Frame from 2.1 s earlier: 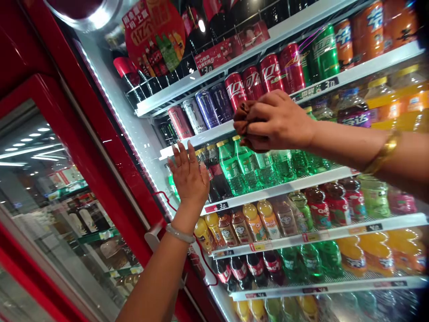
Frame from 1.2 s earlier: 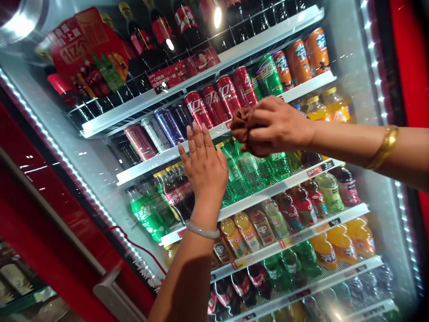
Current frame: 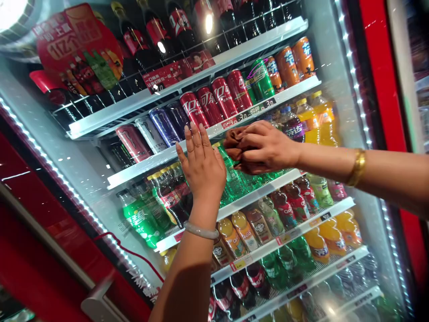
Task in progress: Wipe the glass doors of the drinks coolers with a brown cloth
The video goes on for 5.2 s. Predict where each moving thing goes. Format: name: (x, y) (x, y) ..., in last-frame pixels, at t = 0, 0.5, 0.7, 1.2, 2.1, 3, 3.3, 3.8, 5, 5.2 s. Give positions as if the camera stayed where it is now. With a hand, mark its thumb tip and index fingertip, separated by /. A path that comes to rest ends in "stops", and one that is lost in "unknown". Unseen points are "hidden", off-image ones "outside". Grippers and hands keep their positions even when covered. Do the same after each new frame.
brown cloth: (237, 147) (263, 120) (267, 91) (274, 83) (289, 69) (319, 82) (310, 106) (344, 82) (373, 29) (378, 18)
left hand: (214, 151)/(203, 124) (247, 134)/(239, 103) (258, 116)/(251, 88) (265, 115)/(256, 87) (266, 118)/(259, 85) (268, 115)/(269, 81) (274, 118)/(276, 84) (337, 105)/(339, 74) (369, 65)/(360, 38) (368, 59)/(364, 29)
right hand: (240, 162)/(239, 153) (262, 136)/(259, 129) (266, 114)/(265, 104) (274, 106)/(276, 97) (287, 87)/(289, 81) (315, 93)/(313, 90) (308, 114)/(306, 111) (334, 94)/(332, 87) (362, 54)/(359, 47) (362, 53)/(359, 43)

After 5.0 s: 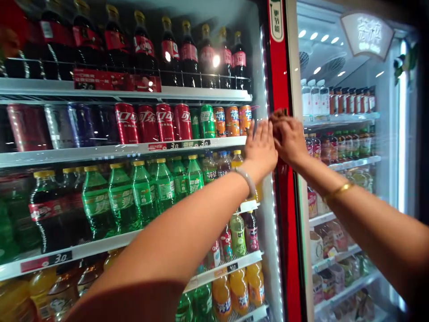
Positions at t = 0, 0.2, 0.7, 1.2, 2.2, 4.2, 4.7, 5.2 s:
brown cloth: (278, 123) (282, 117) (286, 184) (286, 181) (283, 189) hidden hidden (207, 212)
left hand: (272, 146)/(271, 125) (271, 142)/(273, 120) (274, 195)/(276, 174) (275, 196)/(278, 175) (270, 210)/(268, 190) (217, 240)/(214, 215) (194, 243)/(190, 216) (168, 252)/(164, 222)
right hand: (271, 136)/(271, 130) (273, 135)/(273, 127) (277, 191)/(283, 175) (279, 189)/(278, 173) (272, 204)/(274, 191) unknown

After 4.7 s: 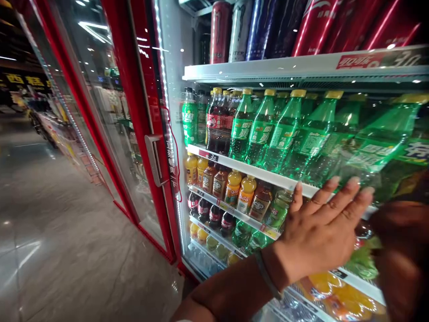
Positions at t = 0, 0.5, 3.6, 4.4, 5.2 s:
brown cloth: hidden outside (228, 153) (198, 150) (175, 174)
left hand: (352, 228)/(371, 194) (300, 208)/(321, 178) (196, 169)/(197, 148) (174, 159)/(171, 140) (164, 181)/(163, 163)

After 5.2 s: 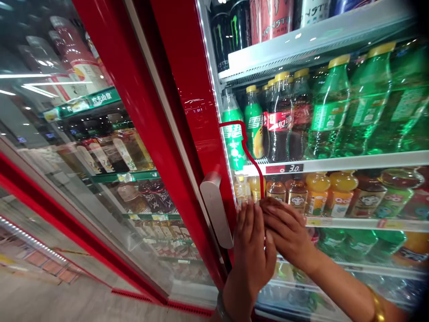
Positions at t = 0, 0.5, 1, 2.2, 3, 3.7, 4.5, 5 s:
brown cloth: (273, 213) (270, 222) (289, 221) (404, 198) outside outside outside outside
left hand: (262, 234)/(256, 206) (259, 237)/(253, 211) (277, 242)/(261, 215) (400, 241)/(379, 205) outside outside outside outside
right hand: (266, 227)/(257, 224) (268, 231)/(260, 231) (286, 231)/(278, 229) (402, 221)/(392, 224) outside outside outside outside

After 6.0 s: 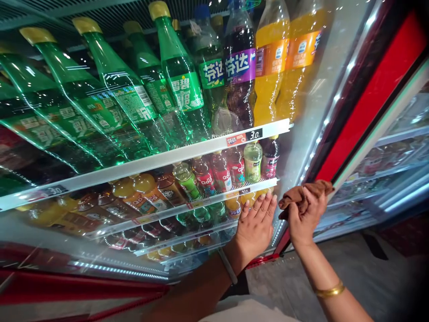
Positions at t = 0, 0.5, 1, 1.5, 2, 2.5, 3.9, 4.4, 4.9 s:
brown cloth: (303, 196) (287, 203) (264, 207) (239, 212) (215, 215) (180, 226) (102, 258) (96, 261) (102, 261)
left hand: (271, 220)/(274, 199) (254, 220)/(251, 200) (241, 222)/(238, 203) (222, 224)/(215, 208) (201, 224)/(193, 212) (165, 237)/(150, 228) (96, 269)/(68, 264) (87, 278)/(56, 273) (99, 274)/(78, 264)
right hand: (288, 202)/(301, 191) (273, 210)/(282, 197) (252, 218)/(251, 208) (233, 225)/(225, 219) (213, 231)/(199, 229) (178, 242)/(161, 241) (100, 272)/(79, 275) (98, 274)/(73, 279) (103, 276)/(83, 281)

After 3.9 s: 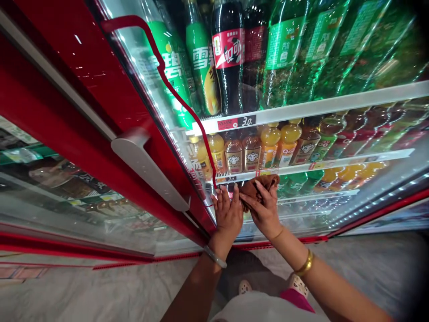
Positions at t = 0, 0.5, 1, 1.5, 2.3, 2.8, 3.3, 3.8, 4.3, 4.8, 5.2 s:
brown cloth: (257, 190) (249, 192) (246, 194) (261, 204) (279, 207) (289, 210) (303, 205) (329, 199) (354, 196) (373, 197) (391, 194)
left hand: (236, 202)/(236, 188) (230, 207)/(226, 194) (229, 208)/(226, 194) (239, 213)/(237, 202) (260, 215)/(260, 206) (268, 212)/(265, 204) (285, 213)/(288, 204) (314, 210)/(322, 201) (328, 206)/(337, 196) (345, 206)/(356, 194) (368, 206)/(376, 194)
right hand: (252, 202)/(243, 199) (248, 203)/(237, 202) (247, 207)/(236, 207) (259, 212)/(251, 213) (272, 215)/(267, 217) (279, 214)/(278, 215) (291, 212)/(292, 211) (317, 209)/(316, 210) (345, 206)/(344, 206) (354, 204)/(357, 204) (371, 204)/(373, 200)

